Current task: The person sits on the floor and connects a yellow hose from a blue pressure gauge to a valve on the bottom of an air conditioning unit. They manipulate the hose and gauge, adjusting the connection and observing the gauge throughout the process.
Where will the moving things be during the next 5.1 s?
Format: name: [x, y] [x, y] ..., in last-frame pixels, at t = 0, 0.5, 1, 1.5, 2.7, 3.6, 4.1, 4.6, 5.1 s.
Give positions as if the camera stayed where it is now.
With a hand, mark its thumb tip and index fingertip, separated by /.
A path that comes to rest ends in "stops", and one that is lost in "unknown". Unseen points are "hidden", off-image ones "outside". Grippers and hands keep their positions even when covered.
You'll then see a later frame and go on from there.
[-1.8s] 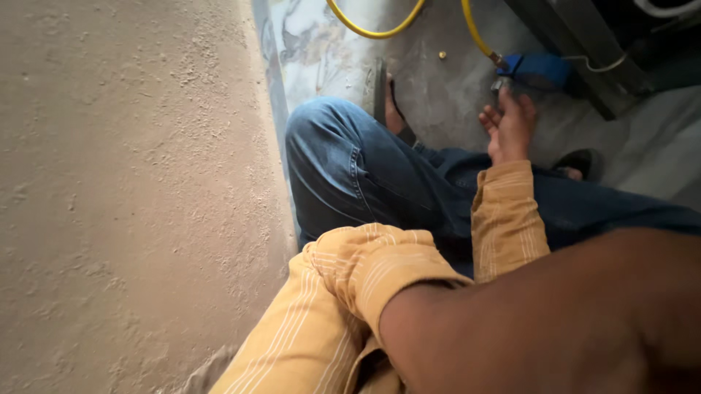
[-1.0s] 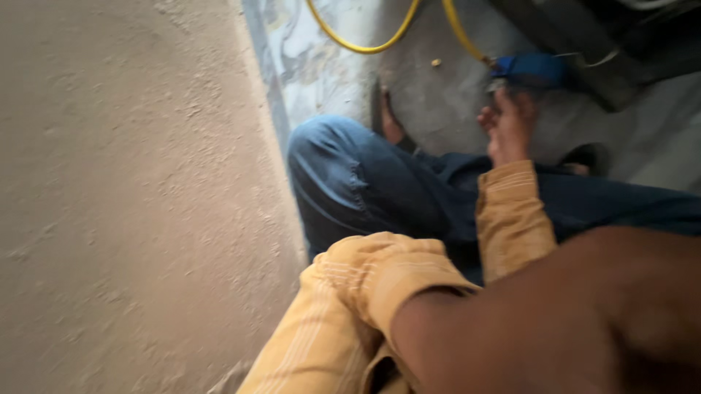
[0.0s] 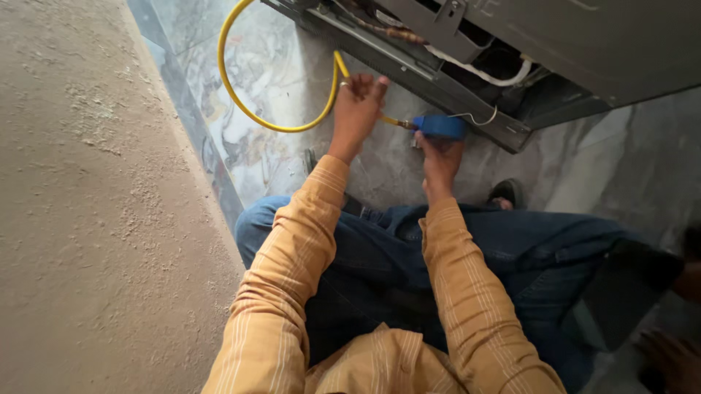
blue pressure gauge: [439, 128] [456, 141] [466, 144] [466, 144] [486, 192] [463, 294] [503, 237] [487, 195] [473, 166]
yellow hose: [301, 128] [296, 147] [303, 136] [308, 139] [319, 186] [322, 210] [294, 246] [317, 172] [320, 136]
left hand: [384, 81]/[373, 81] [385, 39]/[384, 30] [390, 28]/[398, 32] [392, 33]/[405, 39] [327, 61]/[324, 52] [415, 325]/[409, 251] [387, 324]/[407, 268] [324, 15]/[328, 15] [332, 33]/[338, 28]
right hand: [417, 134]/[444, 123] [427, 145]/[464, 129] [441, 144]/[483, 133] [441, 146]/[476, 138] [469, 214]/[481, 183] [426, 302]/[465, 266] [538, 273]/[483, 221] [528, 223]/[466, 188] [511, 185]/[455, 162]

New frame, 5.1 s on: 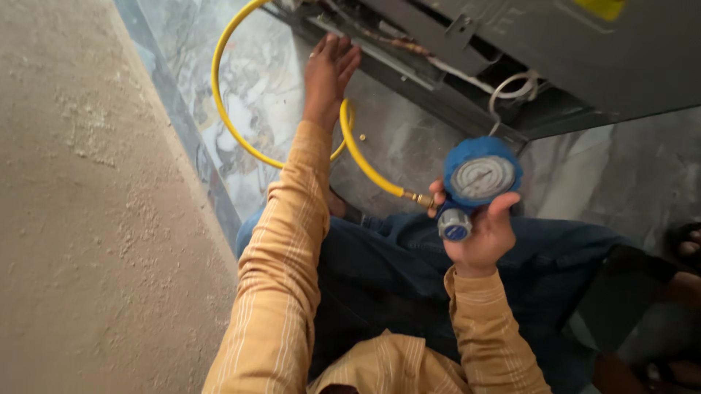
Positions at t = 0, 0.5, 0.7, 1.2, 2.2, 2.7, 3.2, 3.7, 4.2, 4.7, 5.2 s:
blue pressure gauge: [480, 177] [482, 184] [494, 189] [518, 191] [524, 188] [521, 188] [521, 188] [519, 187] [519, 187] [515, 189] [511, 185]
yellow hose: [335, 154] [336, 153] [347, 155] [367, 157] [368, 155] [365, 157] [360, 155] [357, 155] [346, 161] [358, 147] [357, 143]
left hand: [329, 38]/[334, 33] [390, 57]/[398, 51] [402, 57]/[411, 56] [413, 55]/[417, 58] [416, 55]/[421, 57] [414, 56]/[420, 58] [412, 56]/[419, 58] [410, 55]/[418, 57] [398, 83]/[402, 67] [399, 56]/[387, 43] [394, 58]/[383, 45]
right hand: [518, 197]/[461, 172] [521, 202]/[461, 181] [535, 210]/[469, 190] [557, 219]/[480, 196] [565, 218]/[493, 194] [563, 215]/[493, 192] [563, 215]/[493, 197] [561, 214]/[495, 192] [561, 215]/[492, 194] [557, 215]/[492, 195] [552, 210]/[488, 193]

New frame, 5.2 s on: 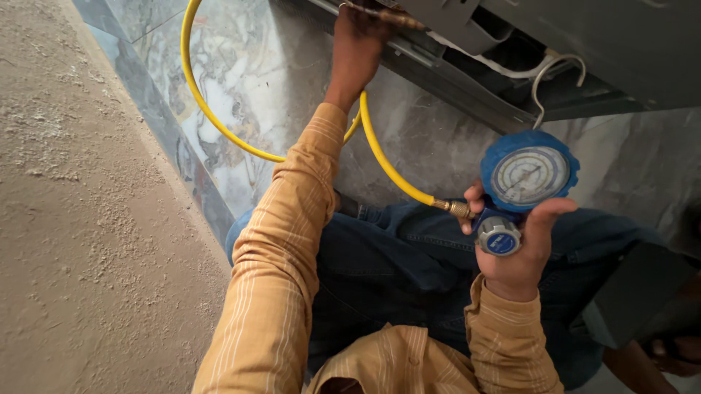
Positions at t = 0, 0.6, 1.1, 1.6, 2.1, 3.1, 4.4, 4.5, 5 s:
blue pressure gauge: [527, 177] [527, 175] [520, 174] [513, 172] [511, 172] [510, 171] [527, 192] [523, 197] [519, 216]
yellow hose: [350, 131] [337, 145] [341, 147] [352, 149] [351, 146] [345, 137] [341, 178] [336, 184] [328, 217]
left hand: [390, 25]/[376, 10] [369, 11]/outside [346, 20]/[345, 9] [349, 18]/[358, 3] [356, 11]/[354, 10] outside [282, 23]/[294, 0] [277, 49]/[268, 16] [505, 316]/[516, 293]
right hand: [576, 207]/[499, 184] [574, 206]/[499, 185] [566, 206]/[495, 174] [563, 203]/[478, 174] [561, 201]/[479, 172] [561, 200]/[480, 178] [571, 223]/[501, 185] [567, 228]/[499, 189] [566, 244]/[486, 216]

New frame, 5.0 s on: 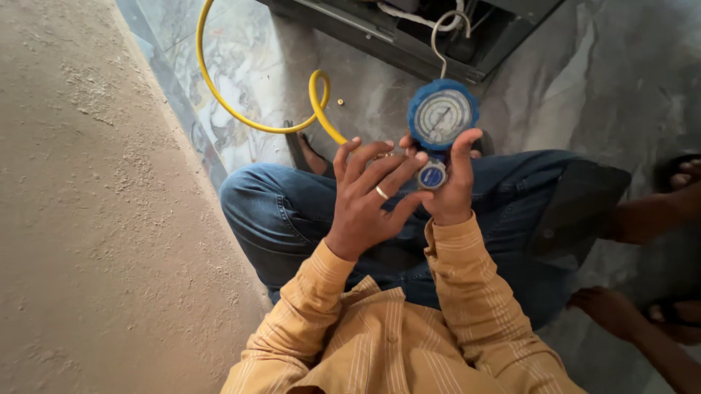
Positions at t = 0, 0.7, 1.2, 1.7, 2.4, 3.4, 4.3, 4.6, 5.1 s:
blue pressure gauge: [442, 118] [435, 114] [432, 114] [443, 102] [432, 113] [428, 115] [435, 110] stops
yellow hose: [291, 129] [287, 128] [290, 126] [286, 119] [308, 122] [319, 112] [317, 123] stops
left hand: [431, 190]/[424, 152] [427, 180]/[428, 150] [424, 176]/[423, 148] [355, 114]/[346, 97] outside outside outside outside outside
right hand: [481, 133]/[421, 128] [474, 128]/[419, 125] [477, 124]/[417, 124] [484, 110]/[429, 102] [470, 116]/[421, 116] [461, 106]/[417, 116] [468, 106]/[425, 116] stops

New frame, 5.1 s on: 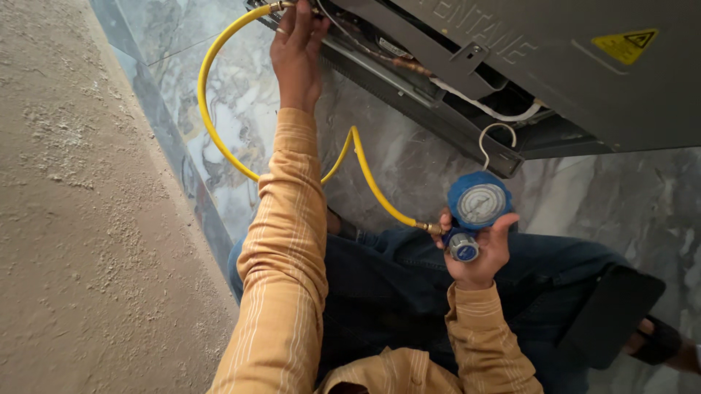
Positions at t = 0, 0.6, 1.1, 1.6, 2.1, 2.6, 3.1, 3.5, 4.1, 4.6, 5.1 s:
blue pressure gauge: [479, 204] [477, 204] [475, 203] [473, 203] [475, 205] [479, 205] [493, 220] [489, 217] [473, 206] [468, 204] [467, 204]
yellow hose: [331, 173] [319, 173] [313, 180] [305, 178] [305, 176] [336, 228] [347, 224] stops
small brass valve cap: [356, 151] [356, 151] [356, 151] [356, 151] [356, 151] [356, 151] [356, 151] [335, 105] [288, 3] hidden hidden
left hand: [302, 16]/[306, 7] [299, 1]/[302, 4] [298, 11]/[299, 5] [300, 3]/[304, 6] outside/[303, 15] [267, 63]/[274, 69] [335, 119]/[339, 105] [355, 127]/[353, 129] [288, 5]/outside [288, 3]/[295, 3] [292, 6]/[299, 10]
right hand: [521, 218]/[462, 200] [517, 217]/[460, 201] [515, 214]/[459, 196] [510, 214]/[455, 204] [513, 215]/[457, 204] [516, 219]/[470, 198] [531, 234]/[480, 213] [528, 232]/[479, 210] [506, 216]/[462, 199] [501, 214]/[455, 200] [501, 214]/[453, 200]

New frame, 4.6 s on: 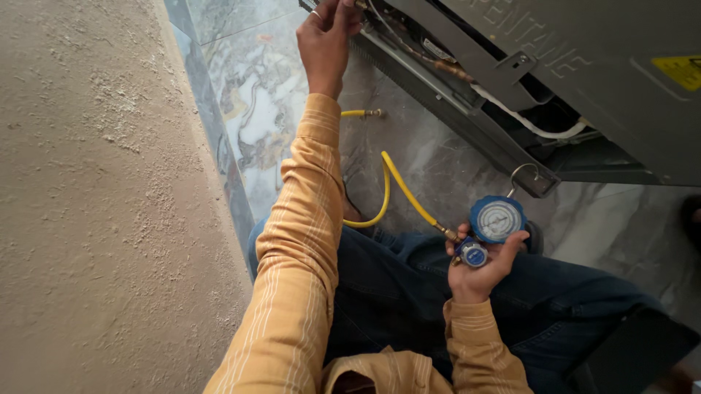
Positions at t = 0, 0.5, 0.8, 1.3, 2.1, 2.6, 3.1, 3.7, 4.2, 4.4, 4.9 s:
blue pressure gauge: [495, 222] [494, 222] [494, 222] [495, 223] [496, 223] [494, 224] [495, 224] [495, 225] [494, 225] [492, 227] [476, 252]
left hand: outside [349, 2]/[355, 6] outside/[354, 7] outside outside outside/[344, 0] [355, 2]/[353, 8] outside/[356, 8] [357, 3]/outside stops
right hand: [529, 237]/[482, 215] [529, 238]/[480, 216] [528, 238]/[481, 215] [529, 238]/[481, 217] [530, 238]/[485, 217] [529, 238]/[484, 216] [530, 239]/[483, 219] [528, 239]/[482, 217] [529, 239]/[483, 218] [526, 243]/[482, 221] [503, 267]/[467, 244]

